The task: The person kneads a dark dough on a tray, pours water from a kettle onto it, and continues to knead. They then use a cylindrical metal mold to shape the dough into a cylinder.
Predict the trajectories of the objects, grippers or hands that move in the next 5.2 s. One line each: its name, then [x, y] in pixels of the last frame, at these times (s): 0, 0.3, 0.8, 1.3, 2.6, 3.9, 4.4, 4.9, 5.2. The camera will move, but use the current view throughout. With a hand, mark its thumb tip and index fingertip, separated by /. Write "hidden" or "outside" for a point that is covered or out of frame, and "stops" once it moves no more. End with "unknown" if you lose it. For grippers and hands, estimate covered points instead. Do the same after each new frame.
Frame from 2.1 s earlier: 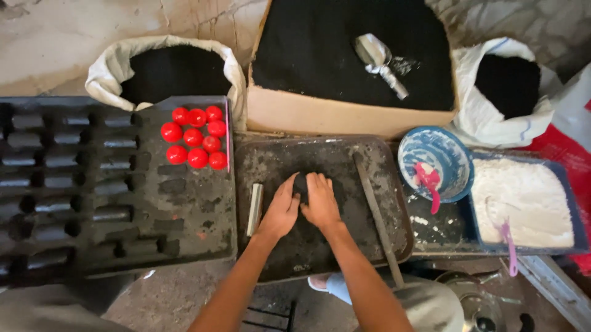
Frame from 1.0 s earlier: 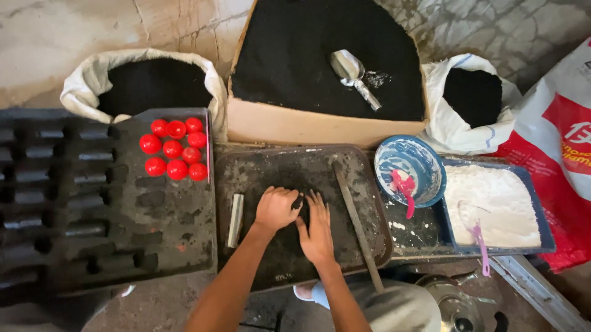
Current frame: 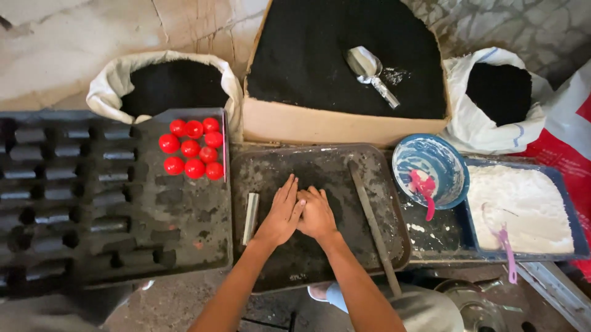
left hand: [303, 201]/[296, 180] [302, 200]/[293, 174] [310, 188]/[306, 187] [300, 184]/[294, 204] [281, 176]/[272, 166] [298, 190]/[298, 196] [298, 193]/[296, 199] [320, 219]/[301, 193] [309, 202]/[303, 200]
right hand: [290, 209]/[298, 208] [293, 225]/[305, 191] [294, 216]/[309, 182] [294, 209]/[303, 204] [296, 225]/[296, 195] [299, 220]/[310, 196] [301, 221]/[312, 193] [311, 220]/[311, 196] [307, 216]/[309, 203]

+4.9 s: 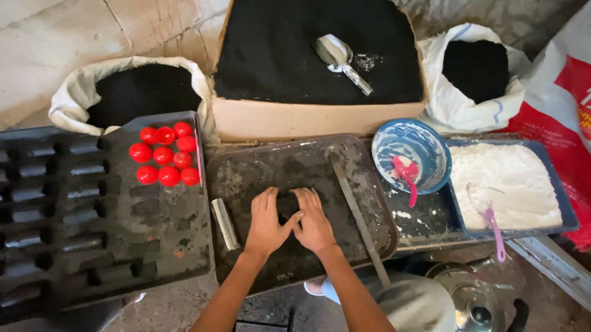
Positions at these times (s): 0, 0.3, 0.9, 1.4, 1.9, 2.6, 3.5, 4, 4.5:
dark dough lump: [286, 206] [285, 202] [291, 202] [283, 205] [276, 197] [286, 207] [284, 201] [278, 200] [285, 216]
left hand: [300, 215]/[280, 190] [290, 198]/[284, 197] [287, 193]/[289, 191] [284, 200]/[277, 179] [281, 200]/[271, 181] [296, 210]/[291, 190] [287, 199]/[285, 177] [280, 196]/[279, 183] [283, 188]/[281, 170]
right hand: [293, 216]/[291, 192] [290, 213]/[290, 200] [295, 212]/[296, 192] [274, 226]/[289, 188] [279, 208]/[277, 194] [271, 246]/[300, 194] [286, 219]/[287, 197] [284, 208]/[284, 206] [267, 244]/[302, 196]

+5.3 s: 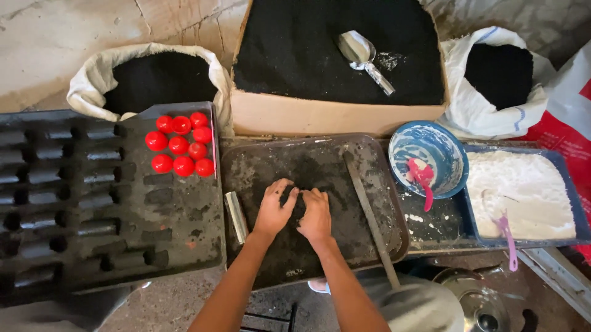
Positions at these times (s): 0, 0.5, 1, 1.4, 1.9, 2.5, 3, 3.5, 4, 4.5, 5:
dark dough lump: [295, 202] [305, 200] [316, 206] [320, 208] [321, 203] [298, 205] [293, 200] [295, 203] [309, 205] [310, 202] [302, 200]
left hand: [295, 190]/[295, 189] [321, 180]/[315, 163] [323, 194]/[313, 183] [324, 211]/[317, 199] [326, 203]/[317, 194] [292, 192]/[294, 180] [293, 192]/[295, 188] [292, 187]/[291, 167] [309, 205]/[300, 199] [306, 191]/[306, 184] [317, 201]/[309, 172]
right hand: [298, 208]/[301, 208] [294, 228]/[307, 186] [330, 216]/[328, 201] [335, 215]/[331, 200] [331, 210]/[331, 191] [282, 226]/[311, 186] [292, 212]/[297, 195] [294, 222]/[297, 195] [313, 221]/[320, 191] [309, 222]/[318, 191] [287, 215]/[302, 180]

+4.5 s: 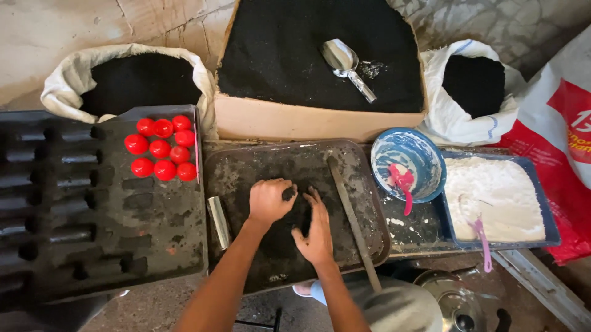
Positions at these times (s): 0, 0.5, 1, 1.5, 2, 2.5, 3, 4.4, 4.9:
dark dough lump: [295, 207] [287, 205] [287, 205] [292, 218] [299, 212] [299, 212] [281, 209] [296, 214] [299, 216]
left hand: [292, 195]/[292, 189] [302, 206]/[294, 177] [295, 209]/[296, 189] [306, 239]/[282, 188] [290, 212]/[284, 193] [285, 213]/[291, 190] [292, 215]/[273, 182] [303, 202]/[296, 189] [300, 206]/[297, 194]
right hand: [295, 227]/[303, 196] [272, 220]/[287, 185] [276, 203]/[276, 203] [299, 239]/[295, 200] [316, 229]/[314, 205] [296, 224]/[309, 194] [275, 208]/[279, 185] [286, 225]/[304, 194] [293, 229]/[310, 195]

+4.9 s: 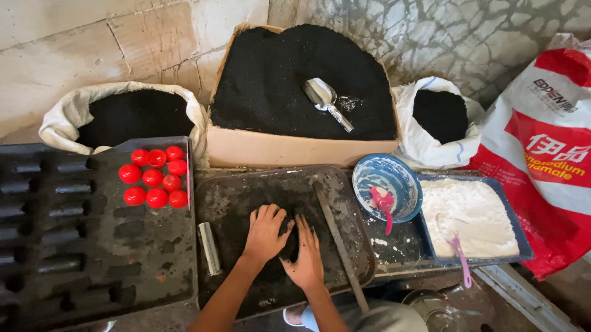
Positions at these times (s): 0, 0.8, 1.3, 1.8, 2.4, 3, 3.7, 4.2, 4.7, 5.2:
dark dough lump: [286, 238] [272, 226] [267, 227] [269, 227] [269, 222] [265, 221] [262, 240] [269, 225] stops
left hand: [288, 229]/[284, 217] [277, 230]/[264, 209] [273, 231]/[262, 211] [258, 219]/[256, 199] [257, 214]/[258, 198] [260, 211]/[267, 203] [268, 212]/[276, 201] [269, 215]/[275, 216] [269, 210]/[270, 217] [268, 211]/[269, 213]
right hand: [281, 251]/[296, 217] [263, 228]/[276, 211] [267, 222]/[263, 219] [260, 243]/[266, 215] [262, 235]/[262, 205] [261, 219]/[262, 216] [240, 263]/[278, 220] [254, 240]/[279, 212] [257, 229]/[275, 216] [263, 236]/[271, 222]

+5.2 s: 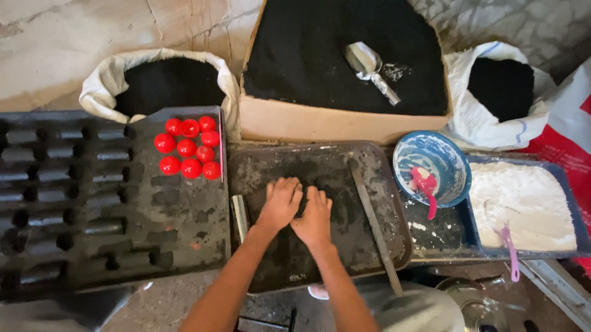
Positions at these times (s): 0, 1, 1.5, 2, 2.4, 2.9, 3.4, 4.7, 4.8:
dark dough lump: [300, 201] [313, 212] [307, 207] [301, 203] [301, 206] [302, 209] [301, 207] [287, 201] [287, 196]
left hand: [300, 189]/[300, 191] [319, 213]/[316, 201] [311, 200]/[309, 206] [302, 189]/[303, 197] [309, 192]/[299, 186] [294, 190]/[294, 176] [298, 194]/[305, 193] [285, 182]/[287, 173] [284, 183]/[286, 172]
right hand: [294, 214]/[304, 201] [302, 232]/[326, 193] [296, 229]/[309, 199] [299, 219]/[301, 202] [300, 226]/[309, 201] [285, 234]/[314, 185] [290, 215]/[299, 206] [276, 219]/[281, 183] [281, 212]/[284, 187]

